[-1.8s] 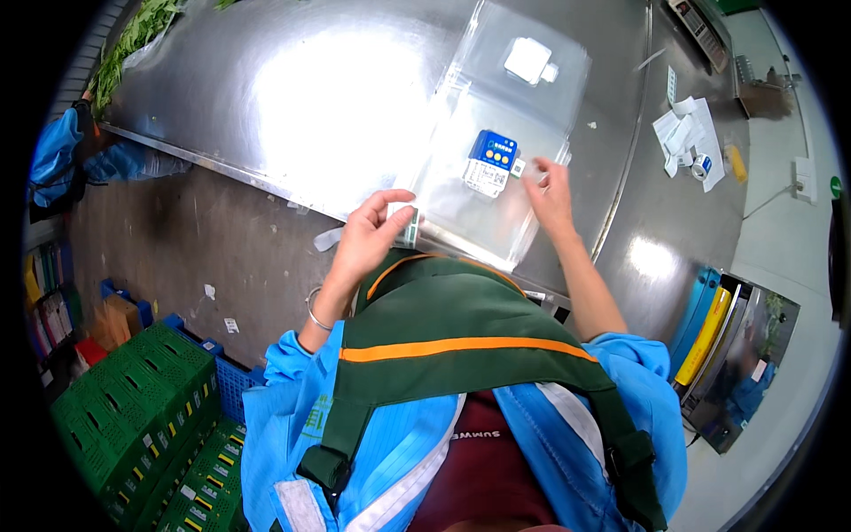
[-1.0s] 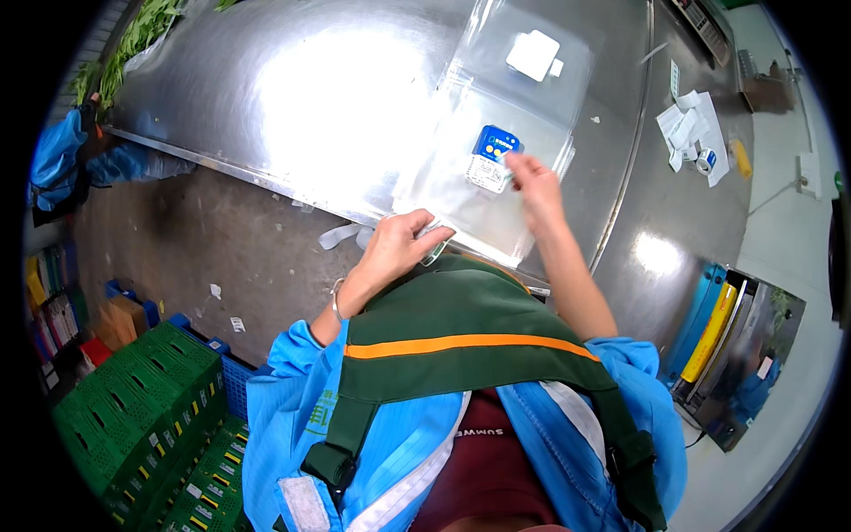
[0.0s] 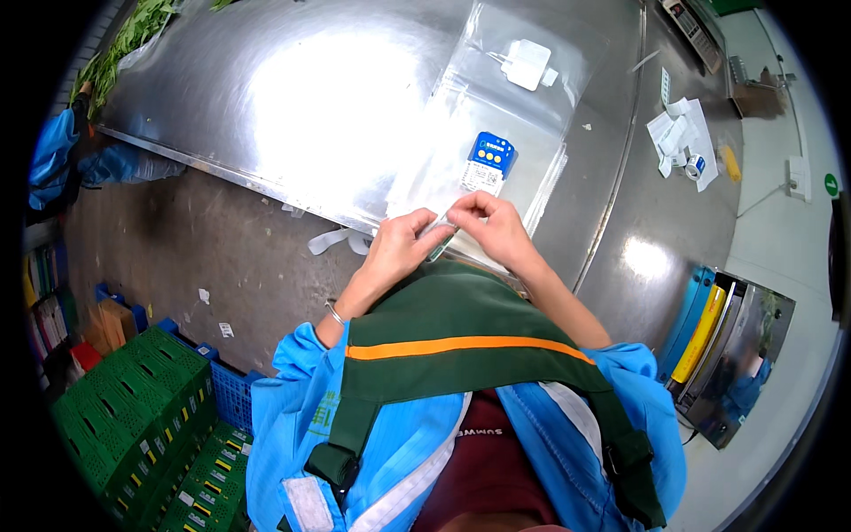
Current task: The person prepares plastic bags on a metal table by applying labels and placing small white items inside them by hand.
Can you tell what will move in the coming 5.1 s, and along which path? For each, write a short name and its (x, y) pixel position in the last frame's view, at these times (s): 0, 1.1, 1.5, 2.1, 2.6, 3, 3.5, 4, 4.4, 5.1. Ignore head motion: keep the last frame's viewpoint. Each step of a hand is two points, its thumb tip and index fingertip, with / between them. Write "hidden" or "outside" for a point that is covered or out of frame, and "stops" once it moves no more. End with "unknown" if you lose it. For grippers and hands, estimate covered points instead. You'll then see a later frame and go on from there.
strip of green and white stickers: (440, 242) (418, 228) (420, 235) (419, 238) (421, 227) (419, 233) (424, 248) (418, 239) (415, 223) (427, 230)
clear plastic bag with blue label: (481, 173) (483, 176) (484, 171) (523, 70) (523, 70) (523, 70) hidden hidden hidden hidden
clear plastic bag with blue label: hidden hidden hidden (482, 175) (483, 175) (483, 175) (537, 88) (524, 72) (524, 72) hidden
clear plastic bag with blue label: hidden hidden hidden hidden hidden hidden (483, 176) (483, 176) (485, 175) (523, 73)
left hand: (443, 229)/(432, 228) (418, 216)/(421, 209) (424, 223)/(423, 224) (434, 232)/(423, 218) (420, 219)/(426, 209) (421, 219)/(423, 219) (429, 233)/(415, 241) (430, 226)/(418, 203) (415, 216)/(420, 201) (429, 230)/(418, 215)
right hand: (481, 186)/(480, 181) (513, 217)/(516, 212) (545, 180)/(542, 182) (517, 172)/(521, 171) (511, 227)/(513, 213) (512, 221)/(514, 218) (626, 138)/(623, 134) (515, 174)/(527, 166) (508, 234)/(510, 223) (517, 176)/(524, 169)

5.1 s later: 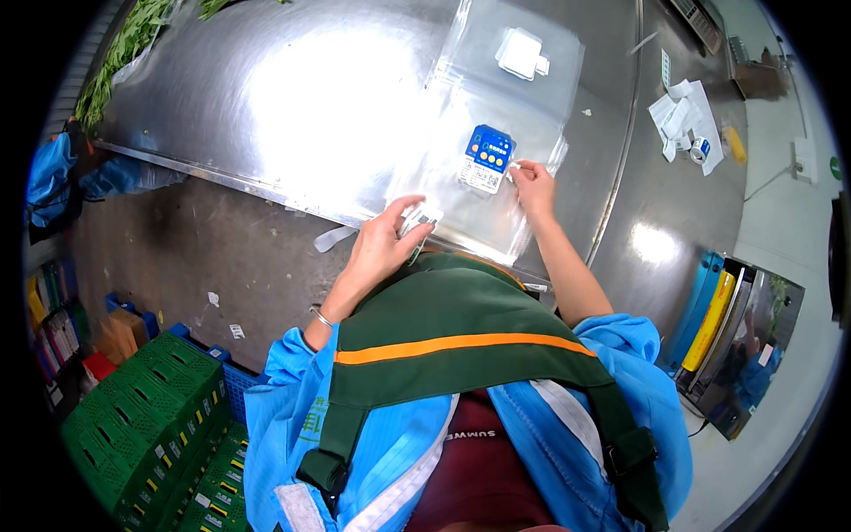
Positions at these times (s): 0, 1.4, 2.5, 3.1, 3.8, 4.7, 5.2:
strip of green and white stickers: (423, 227) (422, 247) (424, 247) (420, 233) (427, 242) (394, 213) (414, 229)
clear plastic bag with blue label: hidden hidden (483, 166) (485, 164) (519, 60) hidden hidden
left hand: (425, 227)/(414, 213) (435, 230)/(419, 226) (433, 232)/(424, 217) (421, 224)/(423, 220) (429, 227)/(425, 224) (391, 202)/(395, 190) (413, 214)/(414, 220)
right hand: (515, 166)/(522, 158) (510, 156)/(514, 155) (516, 163)/(520, 161) (566, 158)/(565, 156) (571, 143)/(567, 143) (515, 213)/(517, 201) (525, 201)/(525, 199)

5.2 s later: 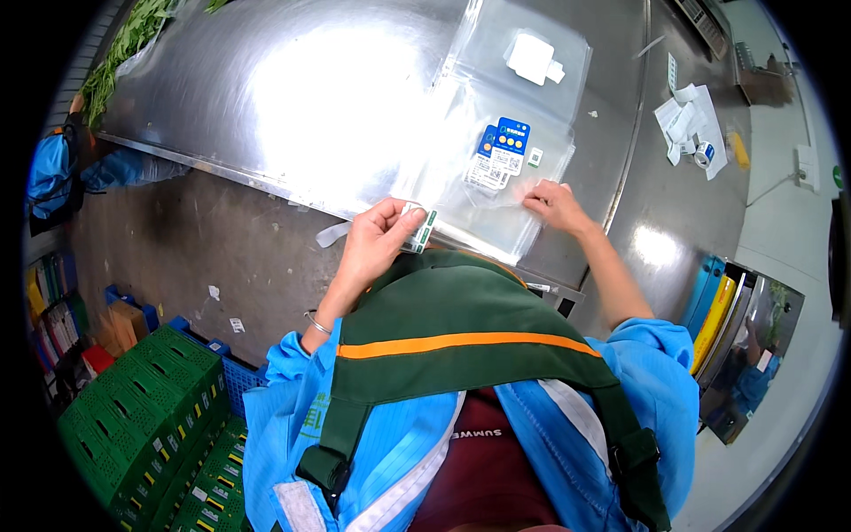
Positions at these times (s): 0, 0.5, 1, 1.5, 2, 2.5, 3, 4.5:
strip of green and white stickers: (419, 229) (444, 245) (412, 229) (418, 230) (441, 241) (411, 232) (422, 234) (434, 241)
clear plastic bag with blue label: (503, 157) (526, 66) (526, 66) (526, 66) hidden hidden hidden hidden
clear plastic bag with blue label: hidden (490, 167) (490, 167) (491, 168) (526, 64) (526, 64) hidden hidden
clear plastic bag with blue label: hidden hidden hidden hidden (488, 167) (488, 167) (528, 72) hidden
left hand: (418, 213)/(419, 220) (453, 233)/(432, 233) (420, 215)/(420, 201) (418, 212)/(420, 216) (450, 229)/(431, 230) (417, 221)/(412, 200) (424, 221)/(419, 224) (447, 225)/(430, 224)
right hand: (530, 202)/(530, 200) (468, 214)/(466, 207) (519, 208)/(528, 181) (515, 220)/(520, 211) (501, 188)/(500, 181) (521, 188)/(533, 170) (607, 142)/(604, 142) (453, 216)/(458, 215)

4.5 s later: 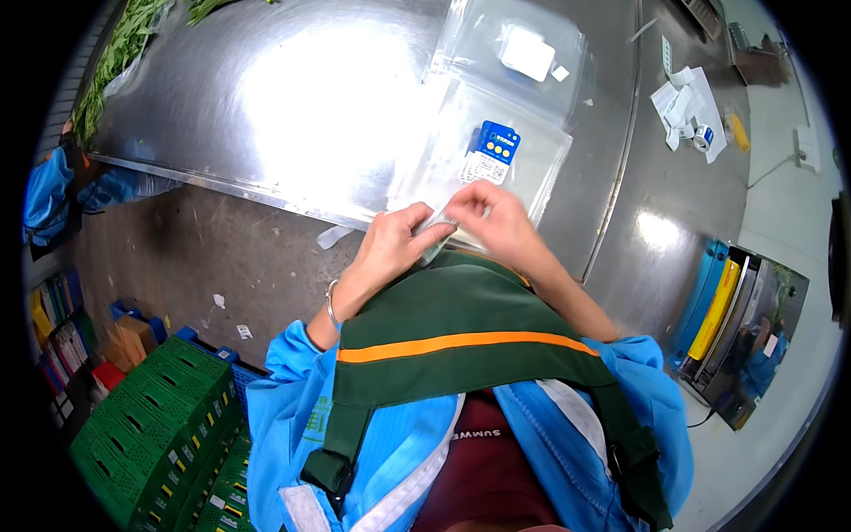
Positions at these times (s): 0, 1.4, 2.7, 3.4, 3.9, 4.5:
strip of green and white stickers: (433, 242) (424, 239) (403, 220) (438, 244) (386, 223) (429, 242)
clear plastic bag with blue label: (487, 162) (549, 97) (520, 61) hidden hidden hidden
clear plastic bag with blue label: hidden (482, 167) (486, 166) (529, 62) (529, 62) hidden
left hand: (446, 226)/(429, 225) (430, 225)/(409, 236) (398, 206)/(398, 209) (445, 228)/(424, 231) (387, 210)/(384, 193) (434, 226)/(420, 230)
right hand: (452, 216)/(457, 214) (619, 117)/(619, 114) (511, 215)/(514, 211) (446, 229)/(443, 219) (506, 193)/(516, 168) (516, 158)/(519, 150)

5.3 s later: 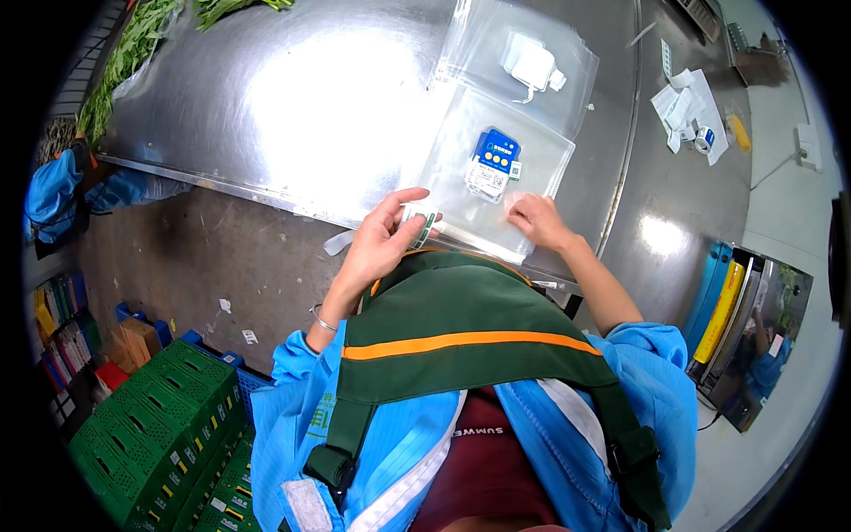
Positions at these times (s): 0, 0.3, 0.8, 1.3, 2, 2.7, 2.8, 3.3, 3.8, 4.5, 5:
strip of green and white stickers: (420, 225) (415, 229) (442, 243) (410, 247) (444, 243) (419, 221) (423, 226) (436, 255) (433, 244) (414, 236) (437, 244)
clear plastic bag with blue label: (488, 172) (488, 173) (534, 70) (534, 70) hidden hidden hidden hidden hidden hidden hidden
clear plastic bag with blue label: hidden hidden hidden hidden (488, 172) (489, 172) (489, 172) (532, 68) (532, 68) (532, 68) hidden
clear plastic bag with blue label: hidden hidden hidden hidden hidden hidden hidden (488, 173) (488, 173) (488, 173) (533, 70)
left hand: (424, 217)/(428, 201) (413, 215)/(415, 218) (453, 230)/(429, 233) (421, 227)/(413, 209) (447, 231)/(433, 229) (419, 222)/(420, 203) (424, 221)/(427, 207) (443, 237)/(427, 236) (441, 233)/(434, 221) (412, 221)/(411, 222) (440, 226)/(427, 230)
right hand: (511, 228)/(514, 219) (516, 231)/(518, 226) (471, 219)/(467, 208) (523, 184)/(537, 161) (467, 219)/(468, 203) (514, 231)/(514, 220) (517, 220)/(518, 220) (461, 212)/(462, 206) (516, 179)/(528, 176) (519, 222)/(524, 218) (565, 147)/(563, 141)

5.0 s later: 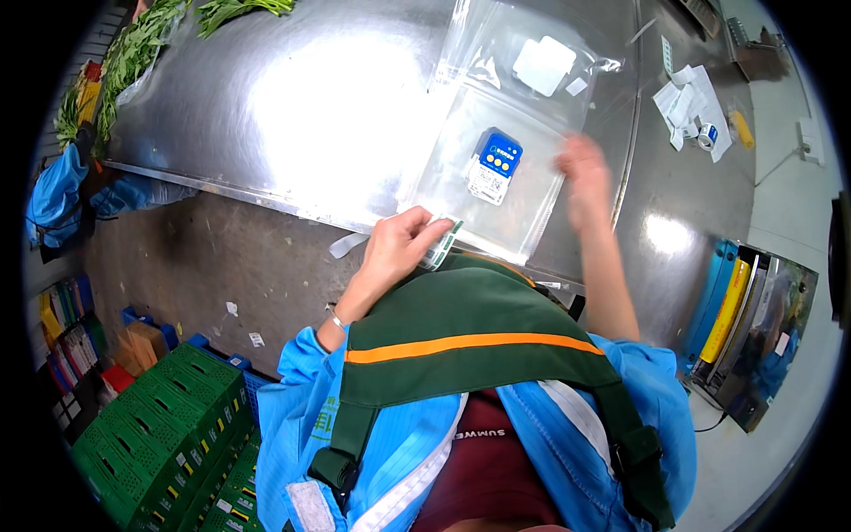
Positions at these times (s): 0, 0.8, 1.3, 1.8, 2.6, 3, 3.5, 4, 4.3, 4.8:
strip of green and white stickers: (440, 245) (423, 251) (421, 230) (416, 237) (432, 244) (416, 244) (415, 227) (435, 253) (415, 240) (418, 243)
clear plastic bag with blue label: (488, 173) (488, 173) (491, 173) (491, 176) (543, 70) (530, 68) (530, 68) hidden hidden hidden
clear plastic bag with blue label: hidden hidden hidden hidden (491, 173) (491, 173) (493, 169) (536, 67) (536, 67) hidden
clear plastic bag with blue label: hidden hidden hidden hidden hidden hidden hidden (492, 172) (492, 172) (535, 73)
left hand: (443, 227)/(430, 232) (430, 234)/(420, 221) (420, 225)/(420, 205) (413, 229)/(415, 222) (435, 232)/(422, 236) (426, 233)/(415, 223) (413, 219)/(417, 210) (441, 246)/(422, 241) (423, 233)/(415, 214) (419, 229)/(411, 236)
right hand: (567, 146)/(565, 141) (518, 180)/(526, 171) (517, 225)/(516, 223) (518, 222)/(521, 218) (601, 112)/(597, 106) (522, 172)/(529, 167) (518, 217)/(516, 214) (498, 178)/(497, 174) (529, 176)/(547, 159) (614, 132)/(609, 130)

